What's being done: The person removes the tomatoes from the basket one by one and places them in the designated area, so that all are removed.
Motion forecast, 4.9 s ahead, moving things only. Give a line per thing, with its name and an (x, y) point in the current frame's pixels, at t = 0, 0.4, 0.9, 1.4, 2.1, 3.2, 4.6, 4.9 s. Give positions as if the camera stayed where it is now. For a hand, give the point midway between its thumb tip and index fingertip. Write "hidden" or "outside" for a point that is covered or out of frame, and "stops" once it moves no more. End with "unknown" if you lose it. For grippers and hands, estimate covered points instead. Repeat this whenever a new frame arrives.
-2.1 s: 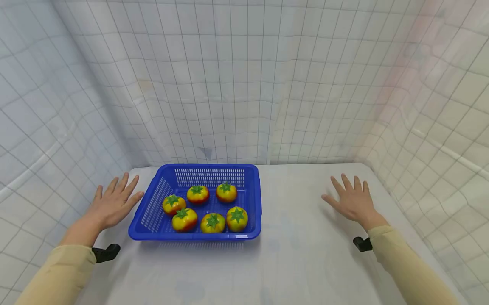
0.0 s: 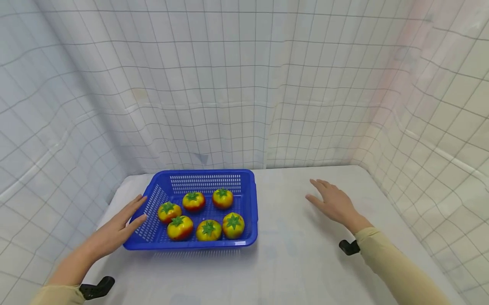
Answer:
left hand: (139, 206) (139, 217) (141, 228) (136, 238) (134, 242) stops
right hand: (301, 188) (289, 189) (273, 187) (262, 183) (237, 181) (211, 184) (212, 194) (213, 194)

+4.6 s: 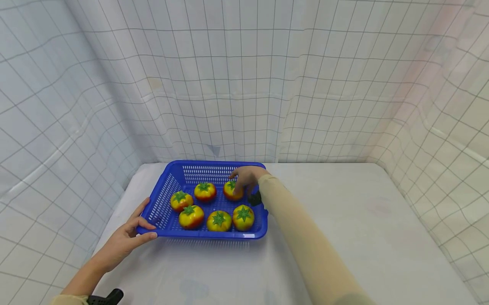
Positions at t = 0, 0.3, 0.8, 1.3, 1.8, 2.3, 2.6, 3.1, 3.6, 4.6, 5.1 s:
yellow and red tomato: (233, 191) (233, 191) (233, 191) (233, 192) (232, 192) (231, 189) (236, 182) (248, 175) (273, 173) (301, 186) (308, 190)
right hand: (224, 186) (224, 187) (224, 189) (223, 190) (222, 190) (222, 188) (227, 181) (240, 174) (265, 171) (294, 185) (301, 189)

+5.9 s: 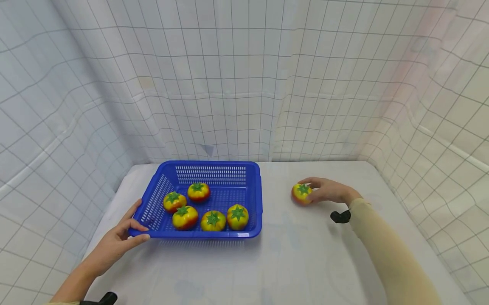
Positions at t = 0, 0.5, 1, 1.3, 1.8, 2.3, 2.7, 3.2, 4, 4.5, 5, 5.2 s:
left hand: (140, 231) (140, 230) (141, 231) (142, 232) (141, 231) (139, 218) (141, 218) (140, 220) stops

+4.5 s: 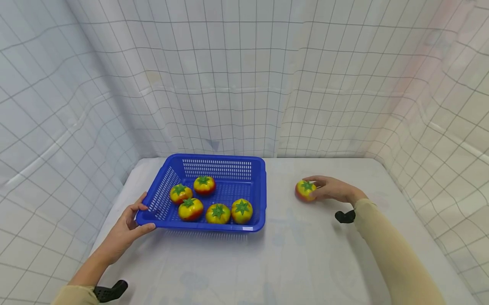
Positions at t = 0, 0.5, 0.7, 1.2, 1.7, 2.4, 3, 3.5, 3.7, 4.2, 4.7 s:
right hand: (299, 189) (302, 186) (305, 182) (292, 160) (248, 164) (215, 170) (203, 173) (202, 177) (201, 179) (199, 182) (198, 183)

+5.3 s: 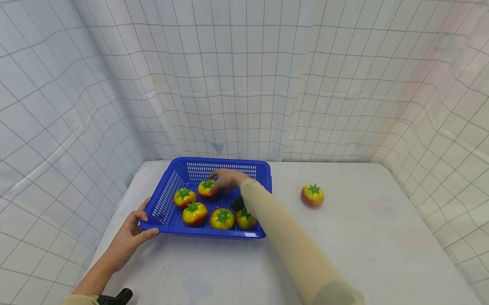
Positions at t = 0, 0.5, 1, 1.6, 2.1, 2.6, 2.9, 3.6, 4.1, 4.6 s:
yellow and red tomato: (209, 190) (208, 190) (208, 190) (211, 184) (226, 174) (248, 169) (261, 168) (301, 172) (329, 179) (338, 190)
right hand: (200, 187) (199, 188) (199, 188) (201, 183) (217, 174) (239, 168) (253, 167) (292, 170) (320, 177) (329, 188)

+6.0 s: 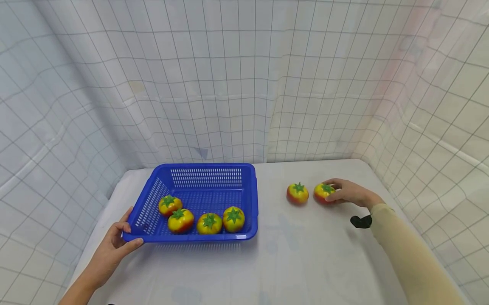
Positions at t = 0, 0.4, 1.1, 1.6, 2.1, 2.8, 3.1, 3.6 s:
right hand: (316, 192) (316, 192) (318, 190) (321, 175) (291, 169) (247, 175) (232, 182) (217, 187)

